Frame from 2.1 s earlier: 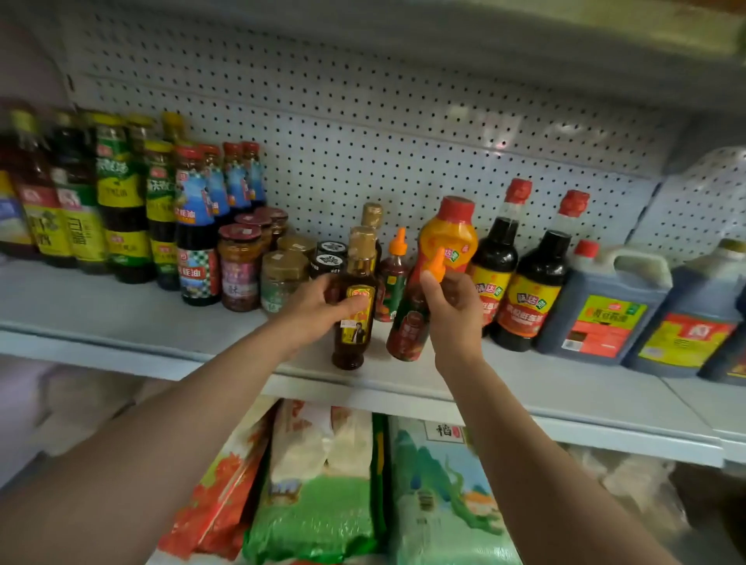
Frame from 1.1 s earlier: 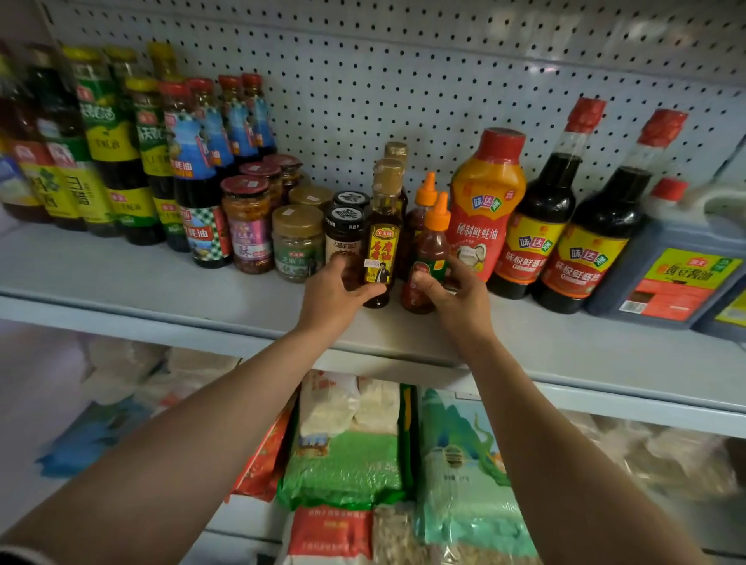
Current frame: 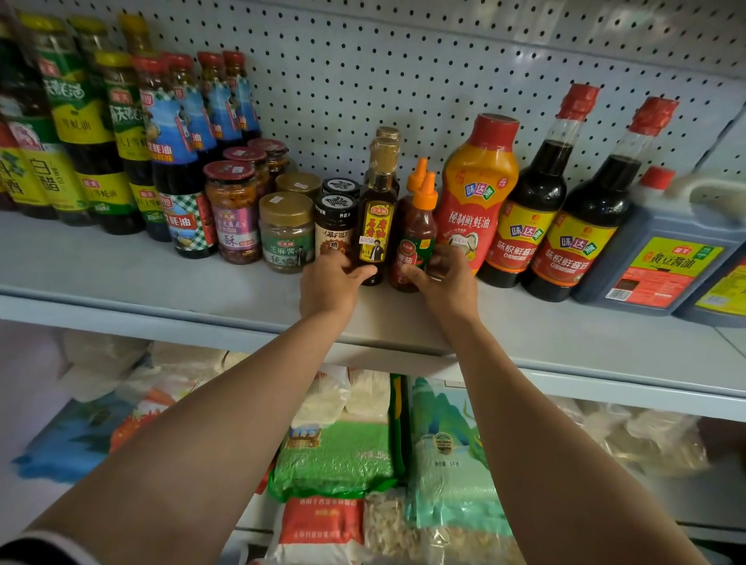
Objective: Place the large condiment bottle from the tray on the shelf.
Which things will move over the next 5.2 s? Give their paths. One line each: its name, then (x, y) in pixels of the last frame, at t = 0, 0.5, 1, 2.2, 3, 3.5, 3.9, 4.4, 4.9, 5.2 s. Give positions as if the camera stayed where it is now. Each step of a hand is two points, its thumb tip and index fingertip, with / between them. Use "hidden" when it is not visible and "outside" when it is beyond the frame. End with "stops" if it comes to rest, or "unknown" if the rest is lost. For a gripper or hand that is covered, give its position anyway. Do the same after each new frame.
small dark oil bottle with gold cap: (374, 224) (375, 220) (376, 220) (375, 199) stops
left hand: (374, 267)/(356, 275) (373, 263)/(359, 280) (374, 262)/(357, 283) (366, 369)/(333, 343) outside outside outside outside outside outside
right hand: (405, 265)/(430, 252) (405, 261)/(427, 251) (402, 256)/(421, 248) (414, 372)/(447, 360) outside outside outside outside outside outside

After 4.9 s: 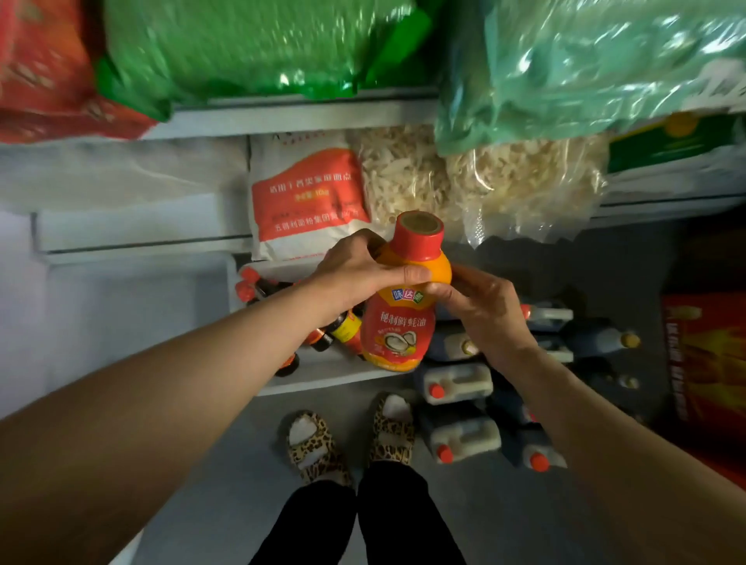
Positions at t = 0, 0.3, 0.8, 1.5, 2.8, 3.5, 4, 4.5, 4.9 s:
large orange oyster sauce bottle: (404, 297) (490, 315) hidden hidden hidden hidden hidden hidden hidden
left hand: (433, 272)/(395, 250) (585, 147)/(446, 165) unknown
right hand: (432, 291)/(428, 276) (491, 373)/(491, 282) unknown

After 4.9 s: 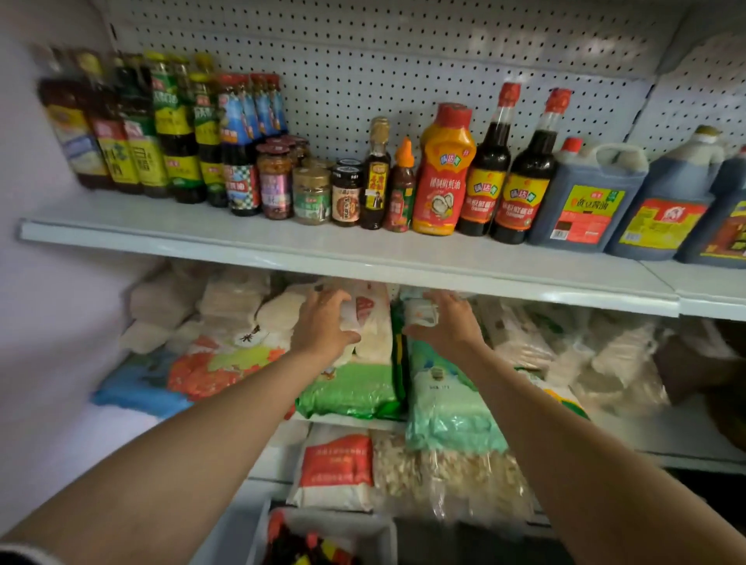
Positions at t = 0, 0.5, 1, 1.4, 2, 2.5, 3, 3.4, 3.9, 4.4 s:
soy sauce bottle with red cap: (277, 544) (277, 544) (277, 544) (274, 552) outside outside outside outside (280, 551) (274, 438)
soy sauce bottle with red cap: hidden outside outside outside outside outside outside outside (339, 556) (348, 469)
left hand: (360, 339)/(349, 303) (324, 424)/(312, 390) (299, 524)/(282, 501) outside outside outside outside outside outside (297, 469)/(294, 447)
right hand: (403, 328)/(424, 297) (375, 428)/(389, 395) (347, 528)/(360, 513) outside outside outside outside outside outside/(348, 564) (337, 511)/(354, 485)

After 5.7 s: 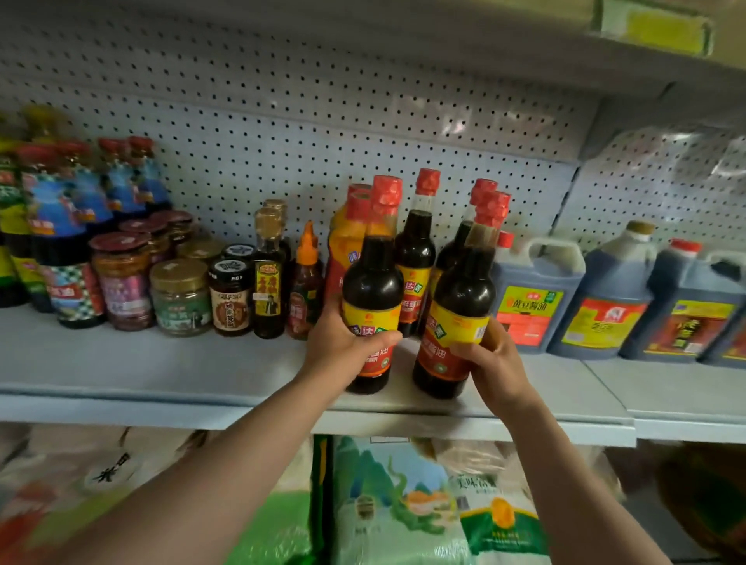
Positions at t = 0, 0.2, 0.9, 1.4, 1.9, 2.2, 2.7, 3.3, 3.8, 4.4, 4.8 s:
soy sauce bottle with red cap: (373, 297) (388, 289) (407, 285) (411, 276) stops
soy sauce bottle with red cap: (459, 309) (468, 306) (477, 301) (470, 288) (463, 279) stops
soy sauce bottle with red cap: (414, 256) (414, 256) (414, 256) (417, 243) (410, 237) (404, 226) stops
soy sauce bottle with red cap: (456, 250) (456, 250) (456, 250) (460, 244) (456, 237) stops
left hand: (401, 334)/(363, 286) (416, 324)/(377, 283) (414, 344)/(380, 309) (418, 337)/(381, 320) (416, 331)/(379, 323) (409, 354)/(372, 337) (300, 463)/(278, 432) outside/(151, 564) outside outside outside
right hand: (449, 352)/(454, 317) (464, 353)/(458, 323) (455, 356)/(471, 331) (451, 350)/(475, 333) (448, 340)/(475, 331) (455, 365)/(489, 349) (353, 467)/(383, 419) outside/(267, 557) outside outside outside

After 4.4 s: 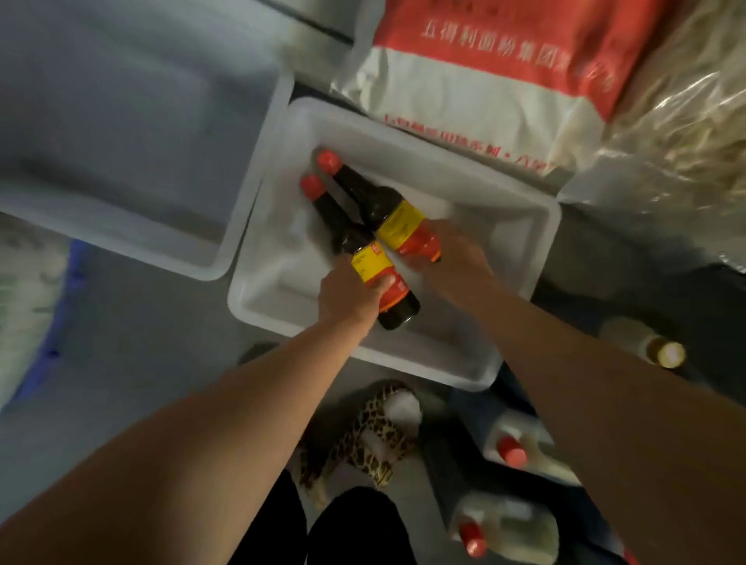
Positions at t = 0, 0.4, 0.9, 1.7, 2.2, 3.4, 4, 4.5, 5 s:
soy sauce bottle with red cap: (366, 256) (360, 249) (358, 250) (349, 263) (268, 362) hidden hidden hidden hidden
soy sauce bottle with red cap: (390, 215) (399, 208) (396, 225) (406, 261) (570, 461) hidden hidden hidden hidden
left hand: (390, 271)/(360, 263) (408, 268)/(348, 254) (401, 272)/(345, 254) (389, 283)/(354, 285) outside/(320, 398) unknown
right hand: (402, 256)/(420, 231) (411, 255)/(439, 205) (404, 267)/(432, 222) (401, 306)/(427, 273) outside/(523, 461) unknown

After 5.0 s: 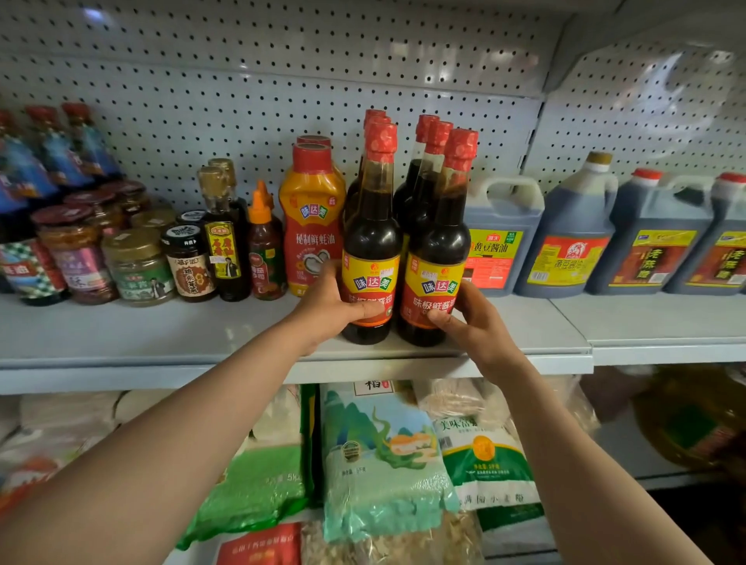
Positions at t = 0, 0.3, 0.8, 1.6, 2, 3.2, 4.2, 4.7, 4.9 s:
soy sauce bottle with red cap: (356, 200) (354, 198) (355, 197) (361, 192) (360, 191) (361, 168) (359, 161) (356, 167) (356, 167)
soy sauce bottle with red cap: (420, 210) (419, 206) (418, 198) (416, 196) (412, 192) (407, 177) (405, 169) (403, 178) (403, 178)
soy sauce bottle with red cap: (372, 247) (372, 245) (374, 243) (377, 230) (376, 228) (370, 220) (369, 213) (365, 226) (365, 226)
soy sauce bottle with red cap: (438, 250) (437, 248) (432, 242) (433, 235) (428, 230) (418, 220) (416, 216) (414, 229) (414, 229)
soy sauce bottle with red cap: (371, 118) (371, 118) (363, 152) (363, 156) (363, 155) (358, 149) (358, 142) (347, 148) (347, 148)
soy sauce bottle with red cap: (410, 181) (410, 181) (409, 166) (410, 164) (406, 161) (398, 158) (399, 150) (394, 156) (394, 156)
left hand: (383, 306)/(356, 261) (384, 302)/(357, 259) (387, 300)/(360, 258) (387, 282)/(352, 262) (386, 277)/(356, 262) (374, 277)/(347, 288) (374, 269)/(357, 291) (367, 318)/(331, 312) (380, 394)/(345, 360)
right hand: (429, 312)/(437, 283) (429, 307)/(434, 279) (424, 297)/(429, 271) (429, 292)/(443, 272) (424, 280)/(445, 268) (419, 269)/(429, 288) (418, 266)/(429, 297) (427, 315)/(455, 309) (446, 403)/(480, 370)

